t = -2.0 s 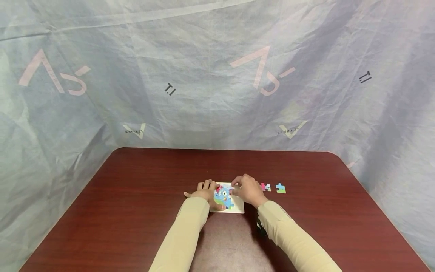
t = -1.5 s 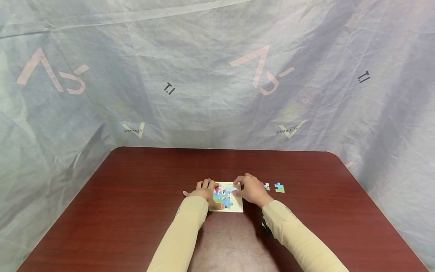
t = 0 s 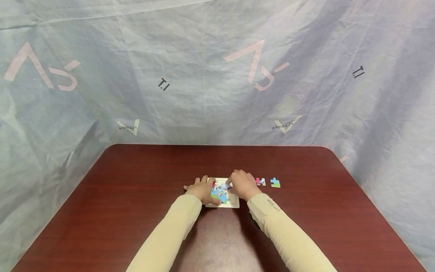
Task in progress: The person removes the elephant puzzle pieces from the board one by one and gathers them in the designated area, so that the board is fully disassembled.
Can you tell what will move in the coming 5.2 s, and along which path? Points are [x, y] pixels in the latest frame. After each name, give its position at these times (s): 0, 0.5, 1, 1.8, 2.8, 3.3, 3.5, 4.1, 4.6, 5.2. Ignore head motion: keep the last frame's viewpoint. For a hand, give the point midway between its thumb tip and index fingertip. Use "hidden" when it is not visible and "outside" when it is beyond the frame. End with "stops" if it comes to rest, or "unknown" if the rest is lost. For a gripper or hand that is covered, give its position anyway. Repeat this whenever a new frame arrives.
pale blue and pink puzzle piece: [224, 186] [224, 187] [226, 186] [231, 181] [247, 191] [248, 194] [248, 195] [248, 196] [248, 196] hidden
right hand: [230, 189] [230, 189] [230, 189] [236, 184] [252, 193] [255, 196] [254, 196] [251, 191] [240, 190] [232, 190]

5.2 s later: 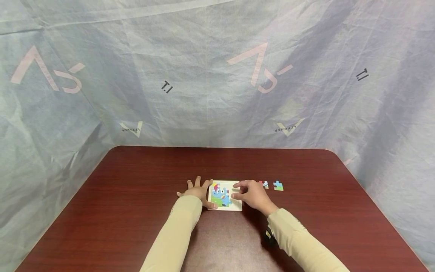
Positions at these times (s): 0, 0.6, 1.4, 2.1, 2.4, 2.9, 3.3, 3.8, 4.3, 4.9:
right hand: [235, 192] [229, 194] [226, 194] [226, 195] [227, 194] [228, 196] stops

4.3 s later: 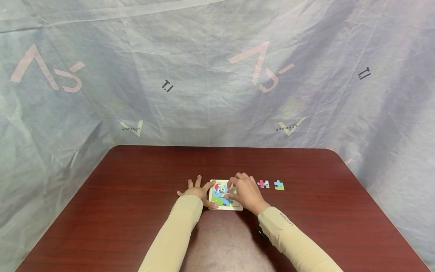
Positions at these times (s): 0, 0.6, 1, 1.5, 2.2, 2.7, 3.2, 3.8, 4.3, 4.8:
blue puzzle piece with elephant eye: [224, 190] [226, 191] [225, 191] [225, 191] [230, 188] [230, 189] [230, 189] [234, 187] [244, 186] [254, 188]
right hand: [229, 194] [231, 196] [230, 195] [230, 194] [234, 191] [234, 191] [235, 189] [240, 188] [249, 187] [260, 189]

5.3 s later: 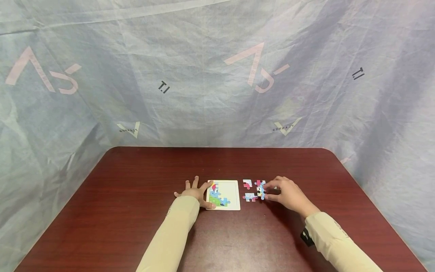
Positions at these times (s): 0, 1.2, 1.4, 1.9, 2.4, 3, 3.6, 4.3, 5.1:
blue puzzle piece with elephant eye: [261, 191] [266, 198] stops
right hand: [266, 193] [268, 195] [263, 193] [250, 194] [239, 196] [229, 199] [226, 203] [230, 201] [232, 201]

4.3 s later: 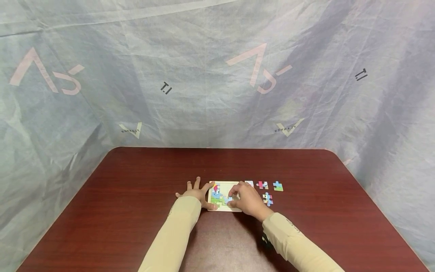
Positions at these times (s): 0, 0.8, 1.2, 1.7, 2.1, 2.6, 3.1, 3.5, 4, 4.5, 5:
green and blue puzzle piece: [226, 200] [228, 200] [229, 198] [239, 195] [249, 194] [261, 196] [270, 194] [277, 195] [280, 197] stops
right hand: [231, 202] [233, 202] [234, 201] [244, 195] [253, 195] [263, 197] [274, 196] [280, 197] [284, 198] stops

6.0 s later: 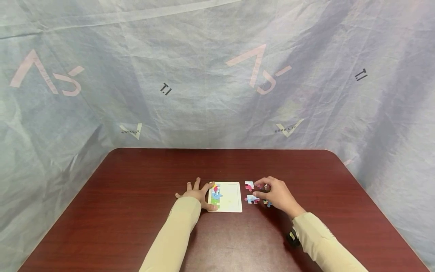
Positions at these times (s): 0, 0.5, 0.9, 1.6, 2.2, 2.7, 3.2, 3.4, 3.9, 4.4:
right hand: [257, 190] [245, 189] [234, 192] [223, 193] [221, 193] [221, 193] [221, 193] [222, 193] stops

